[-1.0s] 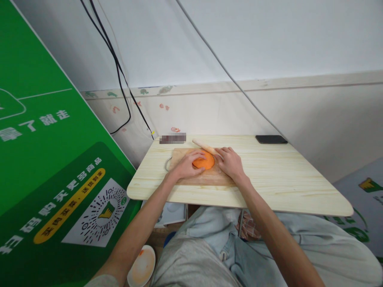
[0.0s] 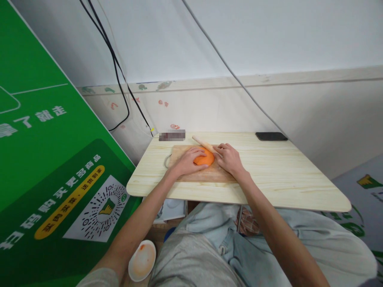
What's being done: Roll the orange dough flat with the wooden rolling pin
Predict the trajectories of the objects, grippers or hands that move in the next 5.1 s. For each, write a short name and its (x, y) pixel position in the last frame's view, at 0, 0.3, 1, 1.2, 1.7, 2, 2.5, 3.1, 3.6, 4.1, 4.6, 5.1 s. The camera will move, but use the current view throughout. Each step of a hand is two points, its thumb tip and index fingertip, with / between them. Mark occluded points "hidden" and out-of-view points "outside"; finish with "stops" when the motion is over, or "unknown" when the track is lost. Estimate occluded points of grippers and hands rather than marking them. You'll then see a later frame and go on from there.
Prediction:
left hand: (206, 165)/(208, 156) (207, 165)/(207, 156) (203, 166)/(208, 157) (206, 165)/(205, 153) (206, 166)/(207, 154) (207, 166)/(207, 155) (207, 165)/(208, 155) (207, 165)/(207, 155) (208, 169)/(209, 150) (209, 169)/(209, 152) (208, 167)/(206, 151) (205, 164)/(203, 147)

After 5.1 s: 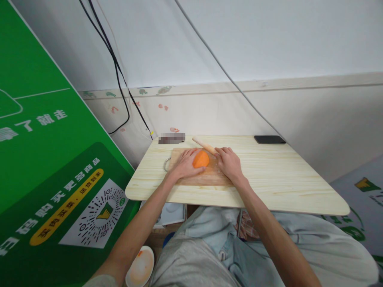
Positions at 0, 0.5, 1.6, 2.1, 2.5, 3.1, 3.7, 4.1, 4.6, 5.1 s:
left hand: (204, 167)/(203, 151) (205, 172)/(207, 156) stops
right hand: (217, 153)/(214, 149) (215, 155)/(213, 151) (216, 157)/(213, 151) (215, 155)/(213, 153) (215, 155)/(213, 153) (215, 155)/(212, 151) (215, 154)/(213, 155) (215, 155)/(213, 157) (215, 156)/(213, 158) (216, 154)/(215, 152)

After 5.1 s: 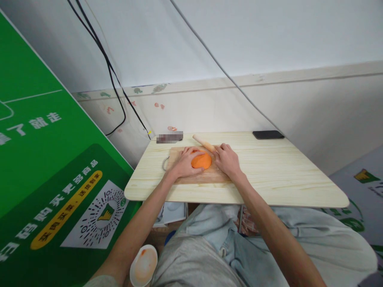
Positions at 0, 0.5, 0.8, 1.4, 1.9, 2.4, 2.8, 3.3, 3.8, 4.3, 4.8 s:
wooden rolling pin: (209, 147) (209, 148) (209, 147) (209, 148) (209, 148) (208, 148) (205, 146) (200, 151) (201, 158) (199, 163) (201, 155)
left hand: (203, 168)/(206, 155) (205, 168)/(205, 155) (203, 168)/(206, 155) (201, 164)/(204, 155) (199, 164)/(204, 156) (203, 164)/(203, 155) (204, 164)/(205, 153) (181, 143)/(181, 138) (185, 152)/(187, 149) (184, 158)/(186, 153) (186, 148)/(187, 144)
right hand: (215, 151)/(213, 149) (215, 151)/(213, 148) (215, 151)/(213, 149) (215, 151)/(213, 148) (215, 152)/(212, 148) (215, 151)/(212, 148) (214, 150)/(212, 146) (212, 150)/(208, 148) (211, 151)/(210, 146) (211, 160)/(211, 151) (211, 147)/(211, 140)

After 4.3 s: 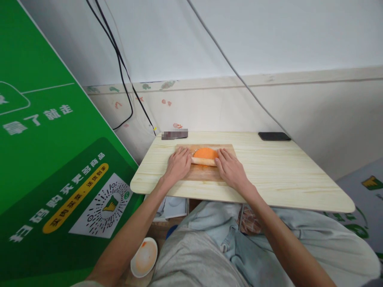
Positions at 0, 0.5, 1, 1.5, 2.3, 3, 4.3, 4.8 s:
wooden rolling pin: (203, 161) (206, 154) (205, 156) (205, 162) (204, 154) (203, 157) (212, 139) (209, 140)
left hand: (189, 155)/(191, 150) (191, 146)/(192, 141) (191, 149)/(193, 146) (191, 158)/(193, 151) (191, 147)/(193, 143) (192, 150)/(193, 145) (211, 158)/(211, 158) (210, 158)/(210, 159)
right hand: (216, 159)/(216, 149) (216, 145)/(217, 139) (217, 149)/(217, 141) (217, 156)/(216, 147) (215, 145)/(214, 139) (208, 158)/(210, 157) (213, 154)/(216, 141) (214, 157)/(213, 143)

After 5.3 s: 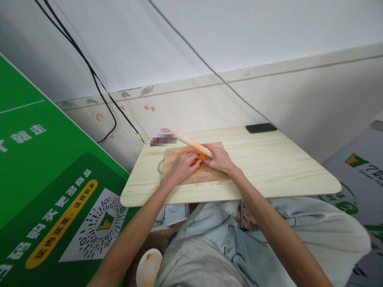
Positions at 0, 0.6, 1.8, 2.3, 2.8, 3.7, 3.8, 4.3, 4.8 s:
wooden rolling pin: (194, 145) (194, 147) (195, 147) (195, 147) (195, 147) (195, 143) (197, 148) (200, 158) (201, 164)
left hand: (199, 160)/(200, 162) (196, 163)/(201, 164) (200, 161)/(203, 161) (200, 161)/(201, 157) (199, 161)/(201, 156) (187, 151)/(189, 151) (183, 145)/(184, 143) (188, 152)/(189, 146) (189, 161)/(189, 152)
right hand: (202, 158)/(199, 145) (202, 159)/(198, 146) (204, 158)/(198, 149) (205, 160)/(198, 147) (205, 160)/(198, 148) (206, 146)/(207, 149) (207, 145)/(209, 151) (211, 150)/(210, 146) (213, 159)/(212, 150)

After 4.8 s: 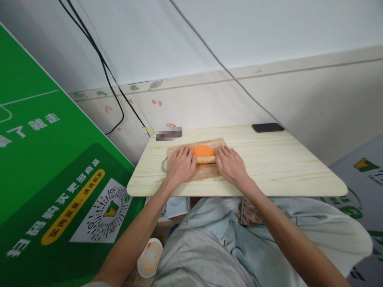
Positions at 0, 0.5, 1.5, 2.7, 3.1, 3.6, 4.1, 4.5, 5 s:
wooden rolling pin: (205, 159) (205, 158) (204, 158) (203, 151) (203, 154) (203, 157) (202, 152) (202, 149) (202, 147)
left hand: (194, 157)/(194, 148) (194, 154)/(194, 145) (192, 153)/(192, 145) (191, 142)/(193, 136) (189, 147)/(191, 138) (189, 152)/(190, 142) (188, 145)/(192, 136) (188, 143)/(192, 136) (190, 137)/(194, 136)
right hand: (218, 156)/(217, 147) (217, 152)/(216, 144) (216, 151)/(216, 145) (214, 140)/(214, 138) (215, 146)/(215, 141) (216, 152)/(216, 142) (213, 142)/(212, 140) (212, 140)/(212, 138) (213, 137)/(214, 137)

